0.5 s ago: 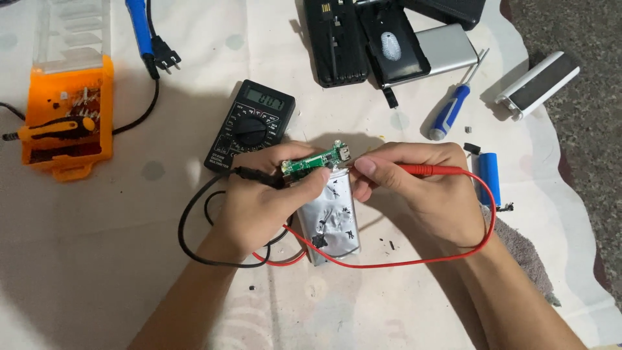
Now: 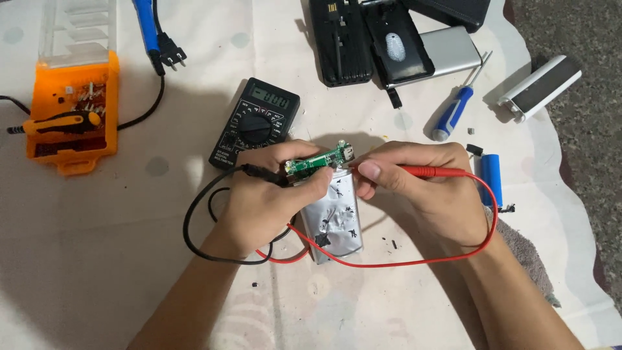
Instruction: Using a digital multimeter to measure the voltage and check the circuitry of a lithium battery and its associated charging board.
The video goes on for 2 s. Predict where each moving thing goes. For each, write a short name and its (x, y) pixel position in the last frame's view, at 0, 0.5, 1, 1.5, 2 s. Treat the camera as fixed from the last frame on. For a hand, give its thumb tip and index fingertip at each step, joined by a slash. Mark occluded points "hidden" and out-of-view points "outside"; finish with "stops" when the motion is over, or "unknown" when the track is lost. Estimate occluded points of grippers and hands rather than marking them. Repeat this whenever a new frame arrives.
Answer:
silver lithium battery with green charging board: (330, 208) (331, 207) (333, 210) (340, 210) (331, 230)
red multimeter probe: (416, 171) (413, 169) (437, 160) (434, 140) (429, 139)
black multimeter probe: (265, 175) (264, 169) (277, 176) (311, 185) (314, 215)
left hand: (329, 170)/(328, 156) (329, 169)/(324, 153) (335, 168)/(331, 164) (323, 158)/(323, 129) (333, 185)/(337, 159)
right hand: (367, 171)/(358, 173) (361, 172)/(355, 171) (385, 151)/(374, 165) (402, 118)/(390, 117) (414, 129)/(401, 115)

